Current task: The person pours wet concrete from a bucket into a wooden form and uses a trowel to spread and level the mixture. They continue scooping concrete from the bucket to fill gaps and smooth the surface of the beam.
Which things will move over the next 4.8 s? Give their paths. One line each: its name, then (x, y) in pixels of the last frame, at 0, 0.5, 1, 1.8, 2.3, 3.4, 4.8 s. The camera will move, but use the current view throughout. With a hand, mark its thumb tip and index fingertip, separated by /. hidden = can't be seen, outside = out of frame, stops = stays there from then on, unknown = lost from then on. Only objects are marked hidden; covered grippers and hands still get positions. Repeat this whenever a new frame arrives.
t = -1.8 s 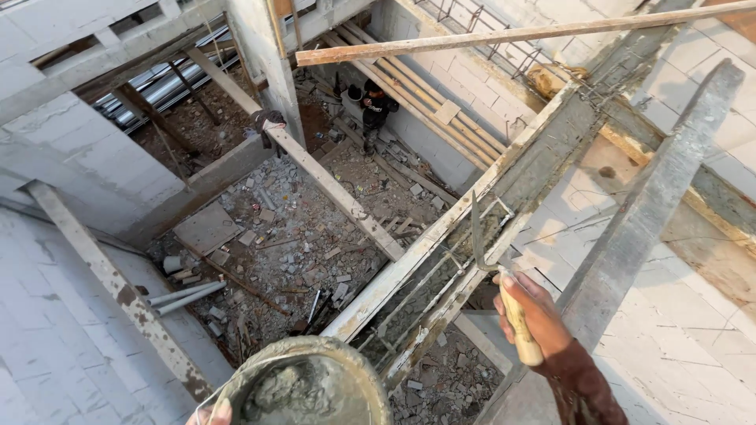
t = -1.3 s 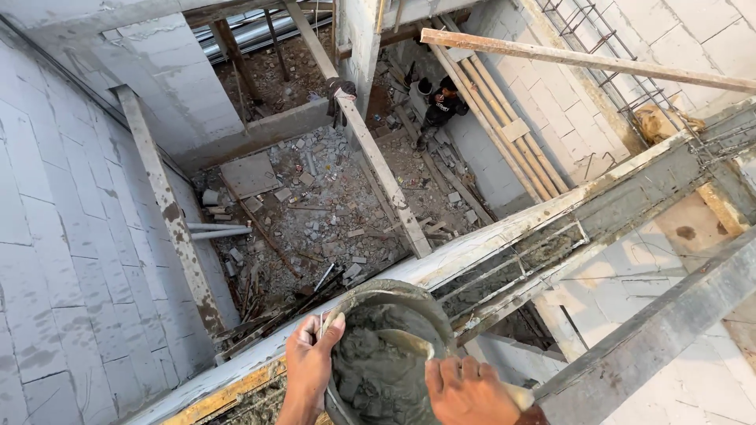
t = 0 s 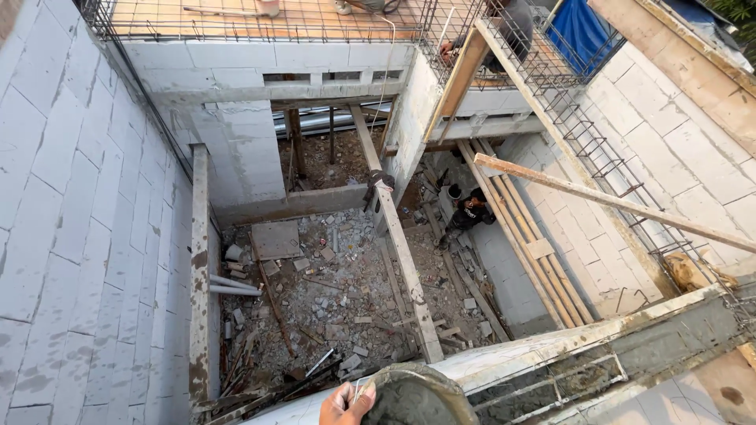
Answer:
white plastic bucket: (411, 401) (410, 385) outside outside (379, 422) (498, 353) (524, 351)
trowel with wooden handle: hidden hidden outside (471, 367) (400, 330) (613, 415) (525, 405)
left hand: (368, 386)/(355, 401) (368, 373)/(350, 393) (348, 401)/(327, 417) unknown

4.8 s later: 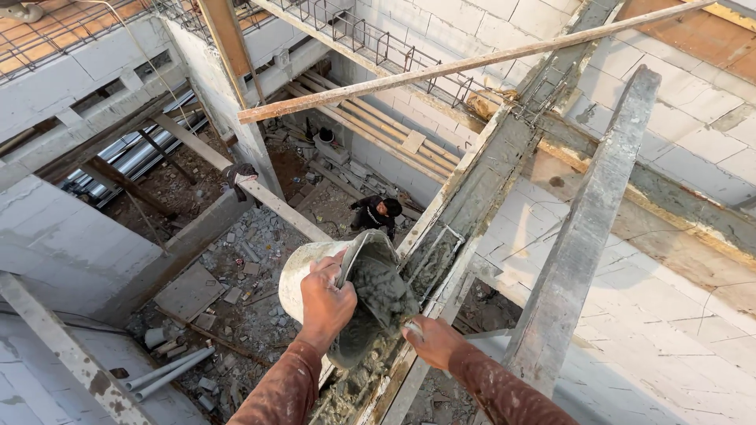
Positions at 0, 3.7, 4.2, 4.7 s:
white plastic bucket: (345, 293) hidden hidden outside
trowel with wooden handle: (399, 316) (437, 285) (393, 339) (397, 379)
right hand: (405, 334)/(415, 328) (439, 343)/(448, 319) (418, 389)/(415, 358) outside/(415, 413)

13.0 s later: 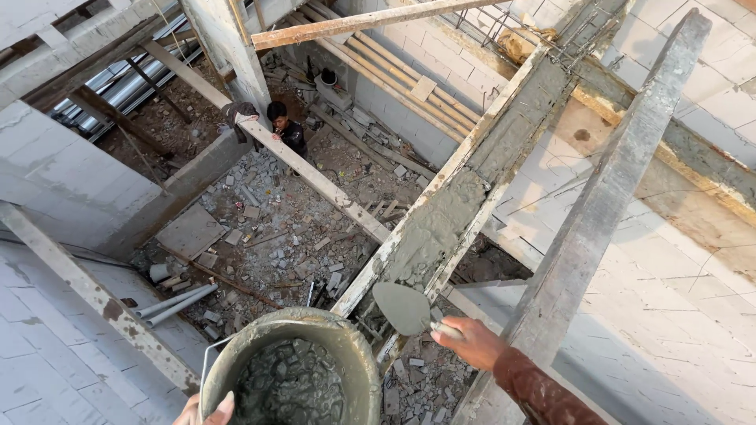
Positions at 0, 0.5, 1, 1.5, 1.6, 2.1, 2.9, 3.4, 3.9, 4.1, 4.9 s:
white plastic bucket: (291, 375) (353, 388) (295, 384) (283, 393) (283, 393) (289, 395) (295, 394) (305, 411) (286, 401) (287, 396) (290, 380)
trowel with wooden handle: (413, 313) (387, 366) (349, 402) (431, 287) (433, 290) (421, 302) (397, 304) (332, 418) (370, 368) (416, 306) (457, 290)
left hand: (224, 404)/(217, 424) (336, 374)/(325, 396) (253, 415)/(239, 400) (226, 416)/(215, 406) (226, 413)/(216, 400) (234, 402)/(226, 398) (248, 398)/(237, 394) (267, 412)/outside (234, 405)/(220, 418) (235, 401)/(226, 407) (238, 397)/(221, 381)
right hand: (441, 334)/(443, 324) (409, 384)/(412, 362) (394, 418)/(396, 398) (472, 309)/(456, 289) (466, 310)/(458, 291) (458, 318)/(452, 306) (442, 341)/(428, 316) (345, 419)/(365, 409) (416, 376)/(415, 354) (458, 320)/(448, 303) (481, 316)/(481, 301)

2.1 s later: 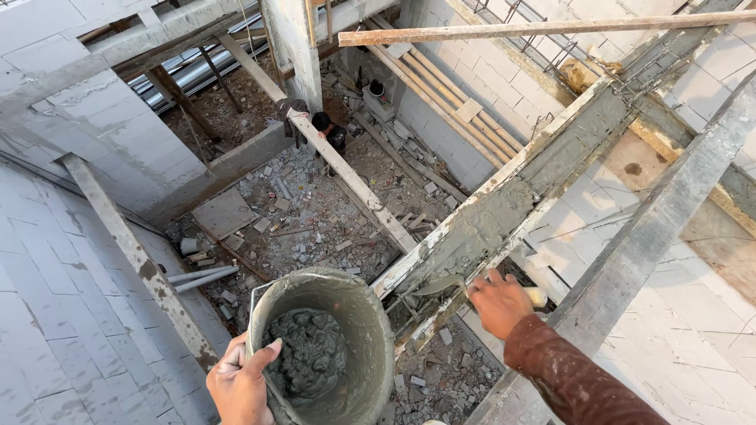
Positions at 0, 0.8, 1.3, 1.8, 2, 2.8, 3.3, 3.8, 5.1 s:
white plastic bucket: (321, 348) (328, 347) (338, 362) (321, 350) (321, 348) (322, 336) (315, 338) (316, 330) (330, 341)
trowel with wooden handle: (451, 284) (434, 276) (360, 375) (402, 332) (449, 284) (486, 279) (475, 273) (463, 283) (365, 378)
left hand: (273, 345)/(265, 341) (286, 343)/(276, 338) (304, 357)/(290, 372) (274, 346)/(261, 354) (274, 344)/(266, 348) (275, 343)/(261, 326) (262, 350)/(256, 343) (257, 347)/(257, 344) (286, 347)/(274, 338)
right hand: (486, 304)/(481, 292) (476, 315)/(464, 291) (372, 377)/(390, 373) (446, 343)/(445, 326) (489, 301)/(480, 285) (508, 306)/(508, 294) (499, 295)/(501, 284) (484, 300)/(492, 291) (411, 388)/(412, 370)

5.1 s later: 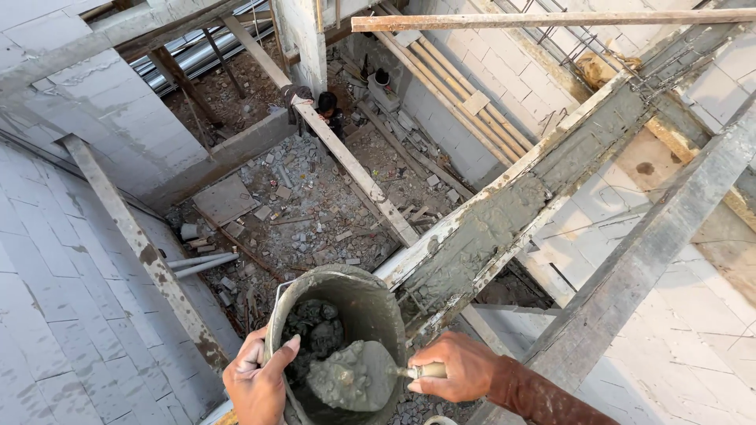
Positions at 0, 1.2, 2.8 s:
trowel with wooden handle: (372, 374) (431, 299) (341, 387)
left hand: (293, 342)/(281, 332) (288, 334)/(274, 318) (307, 352)/(285, 370)
right hand: (418, 385)/(419, 367) (455, 302)/(455, 312) (376, 410)/(376, 387)

